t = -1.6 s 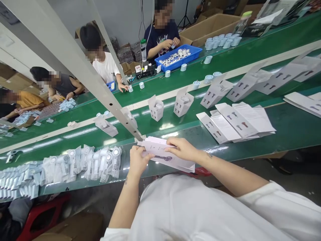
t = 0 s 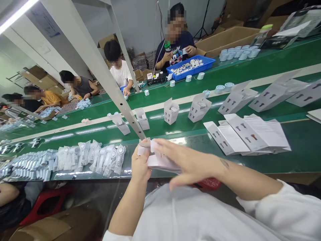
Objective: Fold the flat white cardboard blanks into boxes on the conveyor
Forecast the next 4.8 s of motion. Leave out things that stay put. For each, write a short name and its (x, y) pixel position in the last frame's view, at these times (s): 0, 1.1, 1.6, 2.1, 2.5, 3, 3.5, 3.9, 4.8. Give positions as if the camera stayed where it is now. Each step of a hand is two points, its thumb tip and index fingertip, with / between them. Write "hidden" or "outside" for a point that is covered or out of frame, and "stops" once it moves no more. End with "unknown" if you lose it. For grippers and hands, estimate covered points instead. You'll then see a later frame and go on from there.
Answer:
white cardboard box: (161, 157) (165, 150) (173, 157) (196, 157) (207, 154) (215, 153) (221, 151) (210, 146) (231, 133)
white cardboard box: hidden hidden hidden hidden hidden hidden hidden (204, 149) (176, 147)
left hand: (152, 147)/(148, 140) (161, 151)/(162, 143) (178, 152)/(171, 145) (208, 148)/(200, 135) (221, 143)/(213, 125) (231, 139)/(224, 123) (249, 136)/(240, 118) (223, 142)/(230, 123) (159, 155)/(154, 150)
right hand: (166, 177)/(151, 146) (160, 160)/(160, 145) (175, 168)/(174, 144) (204, 165)/(208, 137) (221, 157)/(237, 129) (231, 154)/(248, 126) (233, 152)/(259, 125) (244, 153)/(256, 133) (173, 162)/(172, 149)

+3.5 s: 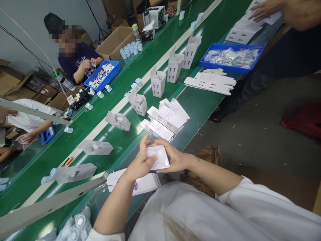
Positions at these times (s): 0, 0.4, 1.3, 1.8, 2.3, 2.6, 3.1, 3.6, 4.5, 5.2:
white cardboard box: (157, 158) (151, 153) (160, 125) stops
white cardboard box: hidden (138, 184) (124, 189) (126, 197) outside outside outside outside outside outside
left hand: (155, 155)/(146, 133) (150, 158)/(145, 137) (121, 198)/(115, 193) (119, 195)/(110, 191) (97, 221)/(89, 217) outside outside outside outside/(77, 240) (108, 239)/(102, 215)
right hand: (156, 174)/(153, 143) (163, 165)/(163, 135) (135, 195)/(129, 179) (126, 182)/(125, 177) (119, 216)/(121, 209) outside/(108, 234) outside outside outside outside/(94, 240)

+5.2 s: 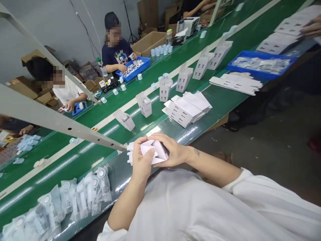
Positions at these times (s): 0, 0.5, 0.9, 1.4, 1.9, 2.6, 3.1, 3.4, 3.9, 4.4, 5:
white cardboard box: (154, 152) (184, 130) (196, 117) (202, 91) (202, 97) stops
white cardboard box: hidden hidden (154, 153) (154, 153) (154, 153) (151, 154) (146, 158) (152, 167) (148, 176) (136, 165) (140, 165)
left hand: (154, 148)/(145, 140) (172, 141)/(164, 121) (189, 120)/(205, 108) (161, 160)/(161, 149) (159, 164)/(155, 149) (135, 155)/(130, 151) (133, 161)/(128, 158) (134, 170)/(135, 169) (126, 219)/(123, 179) (123, 169)/(114, 163) (122, 164)/(116, 155)
right hand: (154, 167)/(151, 138) (179, 151)/(187, 117) (201, 130)/(203, 101) (206, 100)/(211, 91) (210, 96)/(207, 91) (145, 150)/(144, 145) (138, 158)/(146, 151) (157, 178)/(138, 172) (155, 186)/(133, 172) (141, 183)/(122, 161) (142, 178)/(125, 169)

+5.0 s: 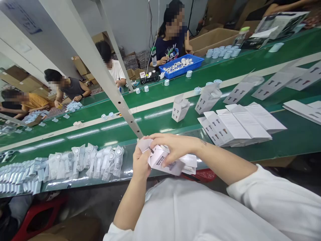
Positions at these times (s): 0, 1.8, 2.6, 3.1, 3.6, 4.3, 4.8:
white cardboard box: (160, 158) (200, 143) (226, 130) (231, 131) stops
left hand: (150, 148)/(144, 138) (217, 139)/(233, 125) (178, 149)/(172, 151) (232, 135)/(213, 135) (162, 149)/(160, 147) (150, 151)/(146, 149) (159, 149)/(154, 146)
right hand: (164, 168)/(151, 153) (234, 163)/(281, 117) (260, 127)/(266, 120) unknown

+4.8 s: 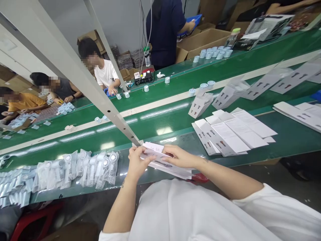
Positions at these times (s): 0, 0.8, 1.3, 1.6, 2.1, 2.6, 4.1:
white cardboard box: (166, 163) (164, 167) (151, 163) (149, 163) (151, 159) (157, 163) (191, 151)
left hand: (153, 157)/(148, 154) (147, 157)/(142, 147) (136, 162)/(135, 158) (139, 159)/(129, 154) (145, 161)/(144, 161) (157, 165)/(149, 154) (196, 171)/(193, 137)
right hand: (162, 159)/(166, 160) (164, 175)/(142, 150) (153, 177)/(146, 161) (150, 175)/(137, 158) (155, 176)/(145, 158) (153, 177)/(155, 150) (201, 173)/(220, 133)

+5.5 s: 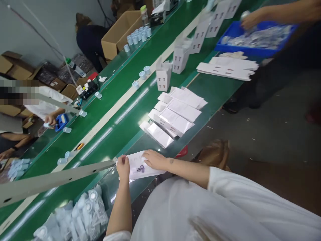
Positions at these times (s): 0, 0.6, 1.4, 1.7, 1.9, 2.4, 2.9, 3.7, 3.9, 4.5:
white cardboard box: (142, 165) (139, 169) (123, 213) (121, 225) outside outside outside (81, 231) (86, 226) (107, 219)
left hand: (129, 157)/(129, 155) (126, 172)/(120, 170) (101, 217)/(97, 214) outside/(109, 240) outside outside outside outside/(75, 224) (75, 240)/(79, 221) (101, 223)/(92, 205)
right hand: (146, 161)/(143, 159) (134, 165)/(133, 161) (128, 210)/(131, 207) (141, 224)/(112, 208) (127, 228)/(101, 208) (116, 227)/(85, 228) outside (96, 235)/(67, 234) (101, 227)/(71, 231) (122, 225)/(95, 209)

